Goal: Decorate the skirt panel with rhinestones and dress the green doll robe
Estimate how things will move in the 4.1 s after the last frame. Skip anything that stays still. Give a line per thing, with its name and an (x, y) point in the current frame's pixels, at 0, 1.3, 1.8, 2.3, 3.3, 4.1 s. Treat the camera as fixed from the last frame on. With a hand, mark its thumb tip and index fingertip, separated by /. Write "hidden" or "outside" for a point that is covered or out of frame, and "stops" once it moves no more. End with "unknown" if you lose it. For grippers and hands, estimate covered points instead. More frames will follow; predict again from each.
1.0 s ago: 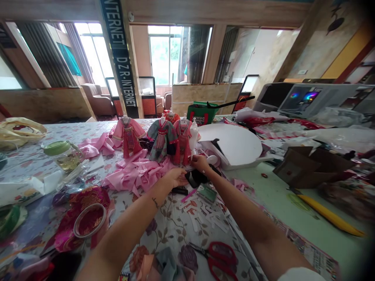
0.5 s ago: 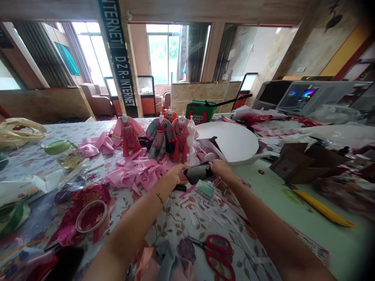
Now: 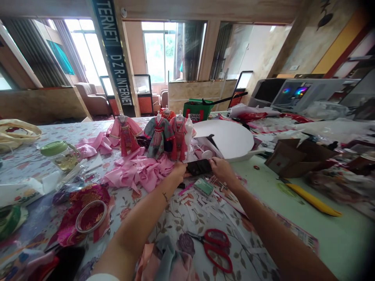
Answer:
black smartphone: (199, 167) hidden hidden hidden (343, 251) (343, 251)
pink rhinestone box with picture lid: (234, 199) (234, 199) (234, 199) (257, 213) (177, 176) (146, 182)
left hand: (188, 158)/(188, 160) (186, 205)/(183, 197) (187, 203)/(185, 197) (171, 193)/(172, 190) (153, 196)/(166, 206) (118, 181)/(134, 174)

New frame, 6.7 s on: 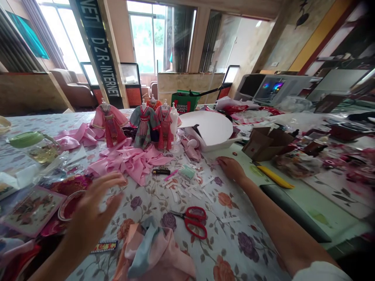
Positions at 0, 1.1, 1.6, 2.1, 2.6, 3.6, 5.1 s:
small mint green case: (187, 173) (118, 196) (98, 195) stops
pink rhinestone pen: (173, 173) hidden hidden (146, 185) (146, 187) hidden hidden
small black lighter: (161, 171) (161, 171) (161, 171) (161, 171) (161, 171) (161, 171) (155, 167)
white paper scraps: (190, 187) (190, 187) (190, 187) (190, 187) (190, 187) (193, 174) (201, 176)
right hand: (219, 160)/(217, 159) (175, 175)/(174, 176) (161, 191)/(160, 194) (174, 196)/(174, 198) (153, 194)/(145, 195) (177, 182)/(173, 181) (164, 168)/(163, 170)

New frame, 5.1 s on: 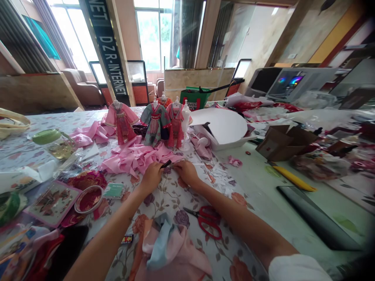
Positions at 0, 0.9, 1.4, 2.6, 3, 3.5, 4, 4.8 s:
small black lighter: (166, 165) (170, 172) (166, 172) stops
red-handled scissors: (206, 220) (206, 220) (206, 220) (206, 220) (206, 220) (206, 220) (203, 212) (222, 199)
white paper scraps: (214, 175) (216, 171) (237, 166) (236, 169) (232, 166) (233, 172) stops
green and orange doll robe: (161, 242) (161, 242) (161, 242) (161, 242) (161, 242) (166, 236) (170, 225) (173, 224)
pink and peach skirt panel with orange trim: (175, 261) (175, 261) (175, 261) (175, 261) (175, 261) (176, 261) (176, 253) (179, 251)
left hand: (163, 168)/(165, 167) (165, 175)/(166, 173) (163, 174)/(167, 168) (152, 168)/(153, 165) (159, 215)/(163, 202) (159, 254)/(179, 233) (165, 231)/(169, 229) (125, 206)/(133, 206)
right hand: (175, 167)/(173, 168) (190, 176)/(189, 164) (226, 164)/(225, 165) (232, 174)/(226, 162) (227, 170)/(222, 162) (218, 185)/(215, 183) (206, 218)/(204, 209) (220, 202)/(223, 199)

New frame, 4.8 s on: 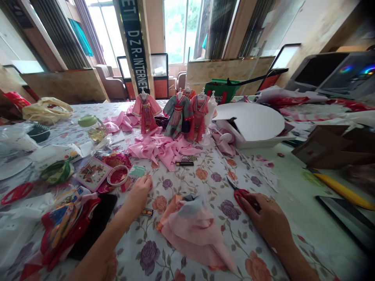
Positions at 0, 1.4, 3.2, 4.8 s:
green and orange doll robe: (189, 210) (189, 210) (236, 169) (185, 213)
left hand: (147, 186)/(154, 187) (128, 176)/(124, 167) unknown
right hand: (241, 198)/(245, 197) (241, 197)/(244, 197) (231, 102)/(239, 115) (201, 177)/(198, 169)

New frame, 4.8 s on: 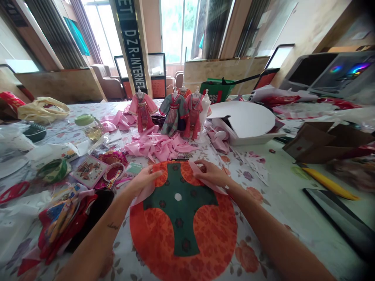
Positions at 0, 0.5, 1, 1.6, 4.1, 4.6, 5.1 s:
green and orange doll robe: (180, 208) (182, 203) (188, 210) (179, 196) (122, 136) stops
pink and peach skirt panel with orange trim: hidden (139, 226) (139, 226) (139, 226) (152, 196) (146, 205) (190, 201)
left hand: (164, 171)/(165, 169) (156, 175)/(158, 165) (156, 195)/(160, 199) (156, 187)/(161, 189) (160, 163)/(154, 170) (174, 158)/(173, 163) (147, 210)/(153, 205)
right hand: (195, 173)/(193, 165) (207, 166)/(201, 165) (214, 196)/(205, 189) (215, 189)/(213, 192) (168, 187)/(170, 161) (177, 173)/(171, 168) (214, 157)/(209, 163)

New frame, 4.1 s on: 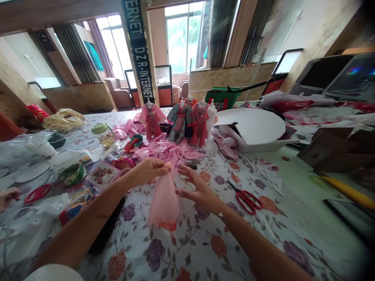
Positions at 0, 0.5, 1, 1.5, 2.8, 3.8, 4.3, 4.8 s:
pink and peach skirt panel with orange trim: (165, 199) (163, 204) (200, 204) (181, 232) (176, 225) (199, 228) (200, 229) (191, 228)
left hand: (169, 169)/(164, 176) (184, 165)/(183, 169) (160, 214)/(164, 209) (161, 197)/(154, 204) (147, 183)/(146, 182) (183, 245)/(188, 214) (185, 223)/(187, 218) (169, 226)/(173, 218)
right hand: (178, 193)/(179, 168) (187, 178)/(181, 174) (222, 164)/(218, 170) (205, 194)/(206, 170) (182, 269)/(184, 264) (216, 203)/(214, 194) (219, 200)/(216, 188) (213, 206)/(208, 193)

